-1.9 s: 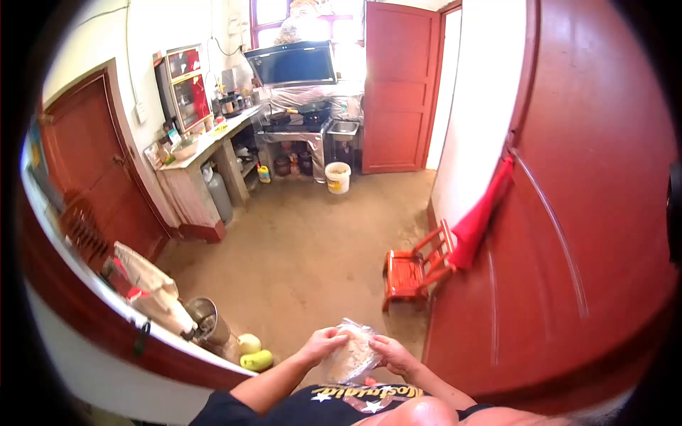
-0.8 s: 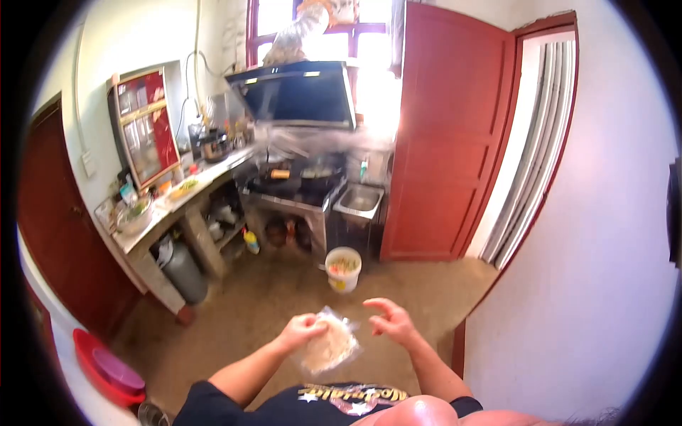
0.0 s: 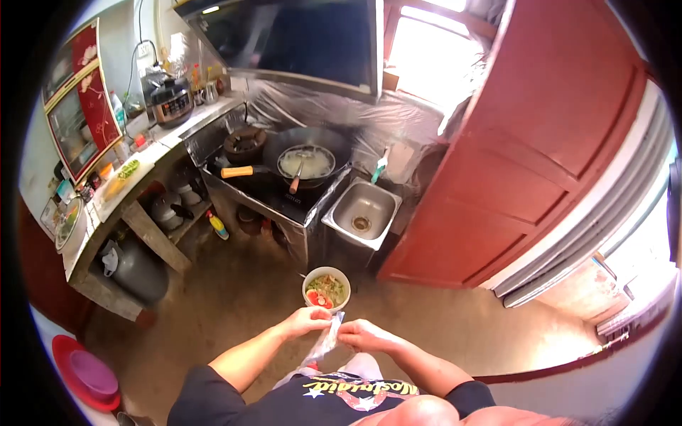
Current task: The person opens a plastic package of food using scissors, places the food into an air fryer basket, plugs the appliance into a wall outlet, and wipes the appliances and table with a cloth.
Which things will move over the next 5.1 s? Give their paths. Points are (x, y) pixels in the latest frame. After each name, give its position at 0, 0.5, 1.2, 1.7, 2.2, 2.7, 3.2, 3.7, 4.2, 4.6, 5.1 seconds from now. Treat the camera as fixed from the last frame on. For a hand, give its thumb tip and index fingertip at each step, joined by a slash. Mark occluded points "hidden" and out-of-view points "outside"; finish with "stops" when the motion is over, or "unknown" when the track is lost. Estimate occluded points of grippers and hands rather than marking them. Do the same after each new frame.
pale breaded cutlet: (323, 345) (351, 242) (349, 213) (353, 214) (356, 225) (356, 229) (352, 222) (361, 227) (350, 226) (356, 236) (362, 228)
clear plastic wrapper: (324, 343) (350, 242) (349, 213) (353, 214) (356, 229) (355, 231) (351, 224) (355, 222) (348, 227) (354, 235) (353, 241)
left hand: (329, 321)/(331, 317) (347, 245)/(349, 239) (351, 220)/(349, 221) (352, 224)/(348, 227) (351, 226)/(347, 227) (354, 224)/(349, 227) (341, 222)/(337, 228) (358, 227)/(358, 225) (333, 241)/(330, 242) (348, 228)/(340, 231) (336, 252)/(334, 256)
right hand: (339, 337)/(341, 344) (357, 239)/(354, 243) (356, 215)/(357, 220) (357, 220)/(359, 224) (360, 227)/(362, 230) (361, 228)/(362, 231) (369, 223)/(368, 226) (357, 217)/(353, 224) (364, 222)/(363, 225) (365, 229)/(362, 229) (375, 224)/(368, 227)

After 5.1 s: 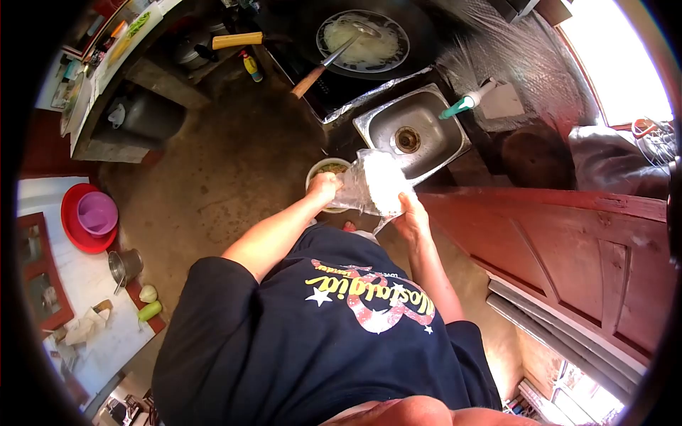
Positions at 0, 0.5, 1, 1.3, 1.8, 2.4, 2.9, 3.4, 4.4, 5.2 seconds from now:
pale breaded cutlet: (384, 182) (351, 198) (333, 196) (324, 203) (327, 193) (341, 196) (323, 193) (317, 199) (322, 179) (314, 169)
clear plastic wrapper: (364, 186) (351, 211) (333, 204) (330, 209) (332, 199) (346, 203) (339, 201) (339, 209) (339, 206) (337, 213)
left hand: (339, 184)/(334, 187) (340, 201)/(340, 200) (331, 190)/(330, 190) (325, 192)/(330, 187) (322, 181)/(325, 182) (336, 190)/(332, 192) (312, 180)/(314, 183) (315, 183)/(315, 187) (321, 167)/(323, 165) (306, 160)/(306, 161)
right hand: (402, 191)/(394, 182) (364, 207)/(356, 205) (342, 206)/(335, 205) (360, 174)/(357, 165) (345, 173)/(340, 173) (366, 187)/(364, 187) (367, 194)/(366, 194) (363, 198)/(366, 193) (351, 198)/(358, 205) (352, 215)/(352, 224)

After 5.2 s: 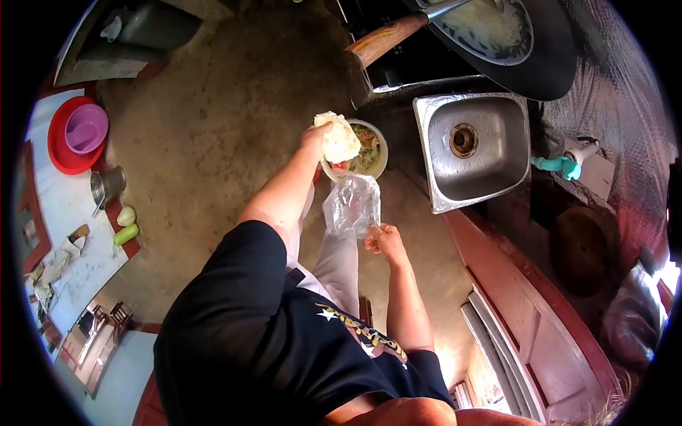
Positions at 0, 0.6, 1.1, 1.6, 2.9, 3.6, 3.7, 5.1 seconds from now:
pale breaded cutlet: (338, 138) (340, 153) (306, 144) (199, 234) (111, 329) (91, 308) (90, 305) (55, 261)
clear plastic wrapper: (352, 207) (363, 143) (361, 157) (361, 157) hidden hidden hidden hidden
left hand: (331, 124)/(331, 124) (321, 142)/(330, 141) (288, 138)/(296, 131) (175, 247)/(181, 232) (123, 354)/(123, 351) (103, 338)/(104, 338) (105, 336)/(106, 336) (90, 300)/(90, 301)
right hand: (372, 226)/(368, 236) (357, 182)/(363, 183) (345, 198)/(345, 196) (361, 196)/(369, 185) (105, 329)/(108, 329) (89, 309)/(90, 309) (89, 306)/(90, 306) (54, 262)/(54, 261)

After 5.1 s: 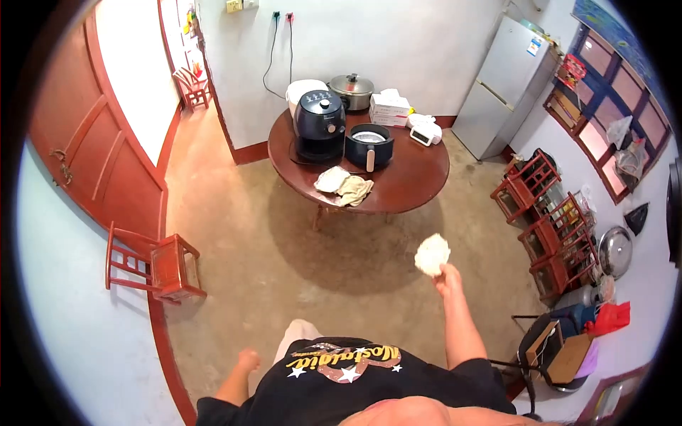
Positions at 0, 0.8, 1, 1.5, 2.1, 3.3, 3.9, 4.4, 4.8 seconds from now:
pale breaded cutlet: (432, 255) (380, 123) (370, 148) (363, 149) (362, 132) (361, 132) (361, 132) hidden hidden
cutlet in sealed plastic package: (331, 179) (331, 179) (331, 179) (331, 179) (334, 178) (295, 244) (280, 321) (262, 284) (256, 296)
beige cloth: (354, 190) (354, 190) (354, 190) (354, 190) (354, 190) (323, 223) (331, 202) (362, 141) hidden
left hand: (256, 363)/(254, 363) (274, 206)/(274, 209) (279, 266)/(282, 269) (307, 220)/(309, 227) (326, 170)/(317, 167) (280, 240)/(275, 238) (274, 328)/(266, 328) (253, 294)/(247, 295) (245, 308)/(238, 311)
right hand: (440, 265)/(439, 263) (388, 124)/(388, 124) (376, 143)/(376, 143) (375, 147)/(376, 145) (363, 126)/(362, 125) (331, 204)/(321, 201) (325, 190)/(323, 190) (372, 168)/(370, 166) (347, 186)/(343, 182)

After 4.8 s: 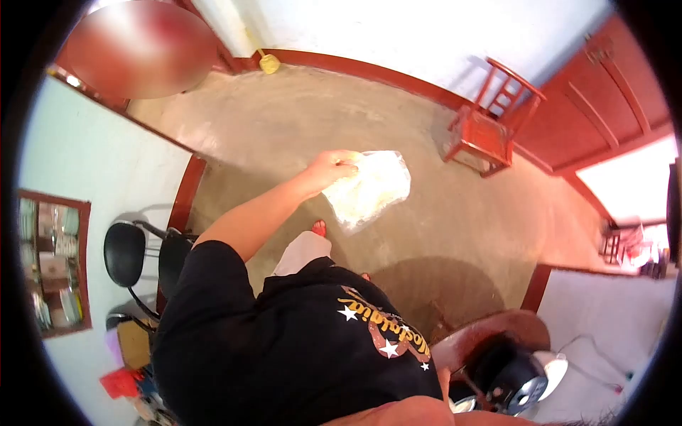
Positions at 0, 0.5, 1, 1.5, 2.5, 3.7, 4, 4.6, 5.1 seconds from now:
cutlet in sealed plastic package: (368, 189) (266, 91) (214, 42) (170, 51) (121, 71) (102, 91) (100, 96) (91, 105) (91, 106)
left hand: (352, 165)/(359, 156) (249, 67)/(257, 65) (193, 34)/(194, 35) (154, 46)/(153, 47) (116, 66)/(117, 68) (97, 87)/(97, 87) (94, 93)/(94, 93) (88, 100)/(88, 100) (85, 107)/(85, 108)
right hand: (431, 360)/(438, 358) (261, 66)/(265, 67) (209, 24)/(211, 26) (165, 37)/(167, 38) (118, 59)/(117, 60) (97, 87)/(98, 87) (95, 93)/(96, 93) (90, 97)/(90, 96) (90, 99)/(90, 99)

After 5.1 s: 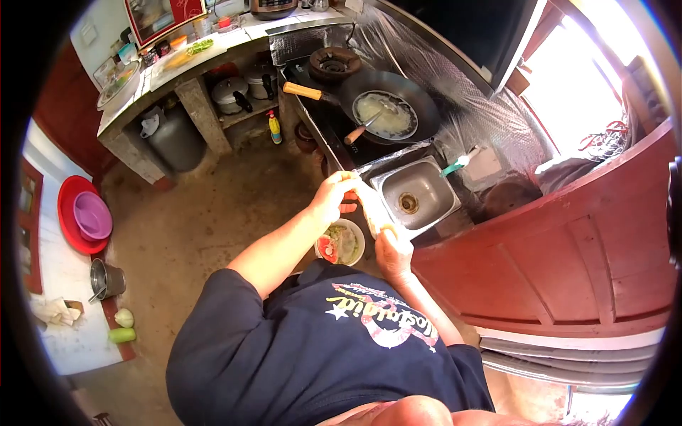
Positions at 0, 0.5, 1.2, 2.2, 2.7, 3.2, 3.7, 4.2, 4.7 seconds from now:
cutlet in sealed plastic package: (371, 208) (366, 220) (382, 228) (374, 239) (370, 241) (374, 245) (374, 243) (406, 222) (408, 198)
left hand: (356, 178)/(356, 179) (358, 197)/(357, 183) (385, 218)/(386, 214) (372, 232)/(367, 230) (367, 228)/(365, 228) (372, 235)/(370, 234) (370, 233)/(369, 234) (406, 210)/(420, 217) (406, 196)/(415, 191)
right hand: (381, 237)/(381, 237) (384, 232)/(386, 234) (392, 219)/(391, 218) (380, 232)/(376, 235) (377, 233)/(377, 235) (379, 236)/(378, 236) (383, 241)/(384, 238) (474, 187)/(475, 170) (586, 139)/(590, 147)

